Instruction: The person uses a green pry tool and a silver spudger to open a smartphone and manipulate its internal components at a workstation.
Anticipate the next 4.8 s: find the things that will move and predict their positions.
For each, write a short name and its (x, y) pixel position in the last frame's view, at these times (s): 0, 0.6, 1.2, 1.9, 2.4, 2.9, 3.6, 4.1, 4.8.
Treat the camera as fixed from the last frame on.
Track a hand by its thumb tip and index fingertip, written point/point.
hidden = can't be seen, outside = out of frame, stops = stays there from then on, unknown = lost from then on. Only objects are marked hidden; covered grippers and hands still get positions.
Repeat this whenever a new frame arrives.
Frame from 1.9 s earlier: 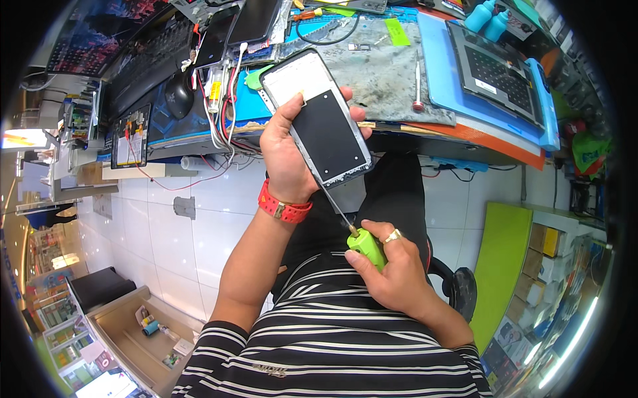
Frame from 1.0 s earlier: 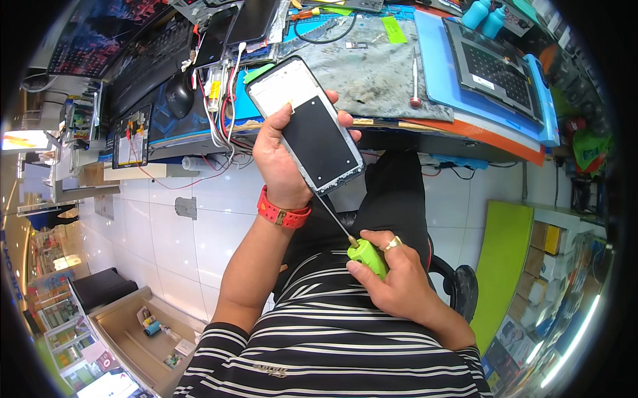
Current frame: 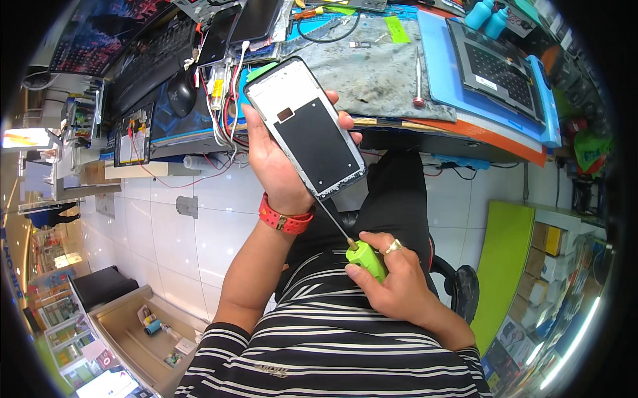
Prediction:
smartphone frame with black panel: (305, 127) (310, 130) (308, 131) (314, 133) (307, 130) (318, 142) (330, 165) (349, 193) (349, 190)
green rotary pry tool with metal rod: (365, 259) (362, 258) (363, 258) (363, 258) (365, 265) (358, 252) (371, 249) (392, 223) (385, 229)
left hand: (240, 109)/(316, 82) (242, 115)/(322, 87) (240, 116)/(324, 92) (246, 112)/(333, 95) (241, 112)/(322, 91) (258, 120)/(334, 98) (271, 136)/(345, 122) (308, 149)/(369, 155) (306, 151)/(366, 154)
right hand: (348, 270)/(363, 238) (346, 269)/(361, 235) (347, 270)/(361, 238) (347, 270)/(360, 237) (349, 275)/(362, 244) (341, 262)/(354, 231) (351, 260)/(367, 226) (374, 232)/(388, 198) (366, 239)/(382, 205)

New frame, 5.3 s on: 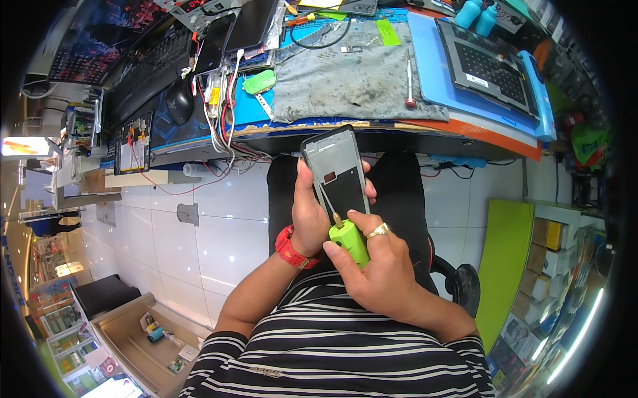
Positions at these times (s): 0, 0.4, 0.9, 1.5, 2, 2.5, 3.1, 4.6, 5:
smartphone frame with black panel: (337, 179) (335, 179) (333, 192) (340, 203) (341, 200) (333, 187) (328, 189) (320, 189) (322, 190)
green rotary pry tool with metal rod: (349, 241) (345, 241) (381, 239) (383, 244) (368, 240) (350, 250) (350, 250) (349, 260) (344, 247)
left hand: (291, 160)/(354, 149) (291, 160)/(353, 149) (286, 158)/(349, 149) (295, 159)/(360, 163) (300, 162)/(358, 165) (286, 164)/(355, 160) (275, 167)/(350, 162) (272, 163)/(337, 150) (275, 168)/(343, 157)
right hand: (329, 250)/(351, 215) (325, 248)/(347, 214) (368, 243)/(377, 208) (366, 255)/(378, 222) (350, 248)/(368, 214) (331, 259)/(352, 227) (332, 260)/(351, 227) (334, 270)/(352, 238) (327, 257)/(348, 224)

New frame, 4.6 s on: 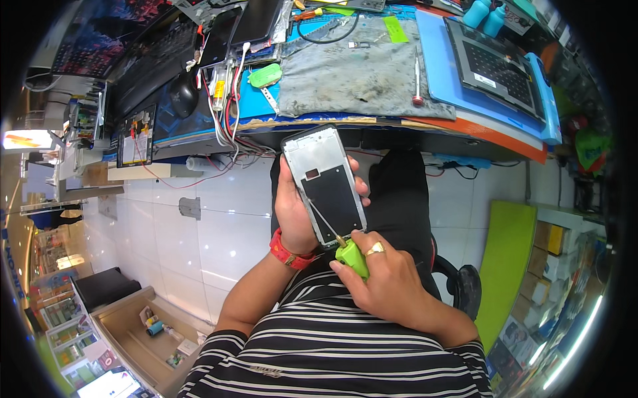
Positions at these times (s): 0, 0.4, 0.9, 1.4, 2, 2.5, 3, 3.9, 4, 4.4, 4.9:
smartphone frame with black panel: (324, 185) (326, 186) (324, 134) (332, 84) (330, 92) stops
green rotary pry tool with metal rod: (352, 258) (347, 244) (406, 238) (417, 233) (351, 220) (335, 252) (373, 232) (420, 164) (437, 113) (389, 13) (391, 16)
left hand: (276, 158)/(342, 146) (279, 163)/(348, 153) (261, 105)/(326, 91) (297, 90)/(317, 87) (328, 163)/(344, 171) (196, 150)/(223, 147) (347, 185)/(354, 171) (271, 190)/(278, 195) (273, 200)/(275, 199) (238, 202)/(240, 200) (234, 205)/(237, 210)
right hand: (336, 267)/(356, 235) (330, 254)/(352, 221) (388, 241)/(405, 211) (405, 231)/(419, 205) (338, 230)/(356, 192) (319, 265)/(337, 223) (365, 234)/(370, 204) (405, 177)/(421, 136) (424, 124)/(435, 87) (382, 20)/outside (385, 22)/outside

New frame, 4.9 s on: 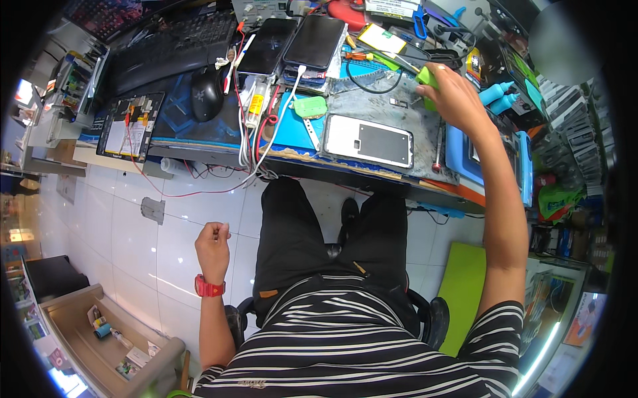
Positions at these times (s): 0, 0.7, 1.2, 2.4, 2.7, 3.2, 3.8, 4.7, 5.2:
green rotary pry tool with metal rod: (428, 82) (408, 154) (306, 190) (89, 56) (77, 49) (75, 54) (91, 55) (85, 49) (85, 49)
left hand: (225, 225)/(226, 229) (204, 243)/(201, 240) (279, 238)/(270, 206) unknown
right hand: (421, 86)/(427, 65) (401, 168)/(390, 119) (284, 209)/(291, 146) (313, 241)/(316, 207) (348, 245)/(357, 219) (354, 239)/(363, 214) (355, 241)/(367, 217) (364, 239)/(368, 236) (402, 232)/(405, 225)

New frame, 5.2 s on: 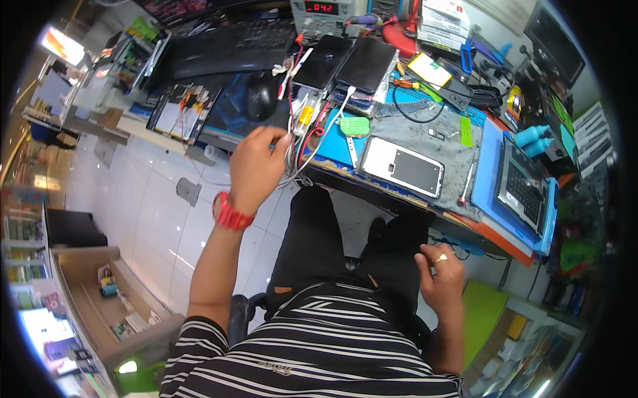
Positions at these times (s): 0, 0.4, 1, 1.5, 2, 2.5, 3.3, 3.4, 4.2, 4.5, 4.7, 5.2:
smartphone frame with black panel: (403, 167) (403, 167) (403, 167) (403, 167) (403, 167) (403, 170) (406, 184) (406, 184) (407, 183) (402, 190) stops
silver pen-shaped spudger: hidden (293, 68) (289, 64) (282, 88) (472, 262) (470, 257) (442, 228) (442, 227) (442, 223) (445, 224) (451, 235) (433, 235)
left hand: (289, 137)/(284, 136) (284, 93)/(280, 92) (278, 83)/(274, 81) (263, 122)/(260, 110) (410, 223)/(424, 203) (386, 187)/(410, 182) (394, 205)/(416, 191) (395, 205)/(416, 191) (399, 206)/(415, 191) (394, 207)/(408, 199) (390, 206)/(404, 200) (387, 206)/(404, 199)
right hand: (419, 257)/(423, 251) (409, 282)/(414, 275) (405, 288)/(410, 280) (409, 277)/(412, 267) (458, 255)/(463, 244) (456, 244)/(468, 227) (433, 220)/(443, 211) (432, 220)/(442, 211) (435, 215)/(444, 205) (437, 217)/(447, 207) (437, 227)/(447, 218) (423, 229)/(435, 220)

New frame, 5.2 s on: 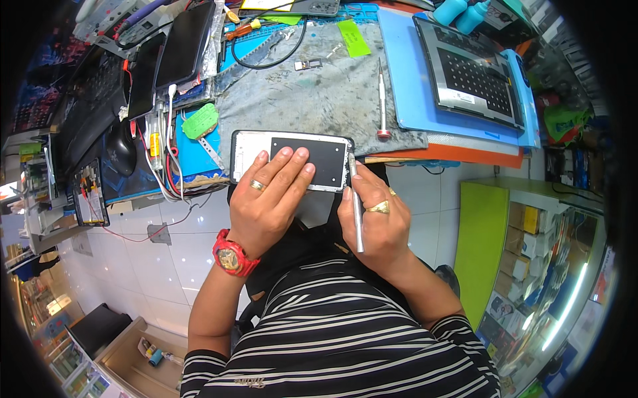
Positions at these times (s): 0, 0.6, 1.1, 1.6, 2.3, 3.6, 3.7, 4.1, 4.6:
silver pen-shaped spudger: (356, 204) (364, 193) (378, 188) (374, 186) (381, 187) (395, 173) (395, 173) (386, 168) (394, 168)
right hand: (349, 191)/(356, 177) (355, 181)/(360, 165) (367, 179)/(370, 164) (364, 180)/(365, 164) (369, 179)/(370, 164) (377, 172)/(377, 159) (376, 171)/(376, 158) stops

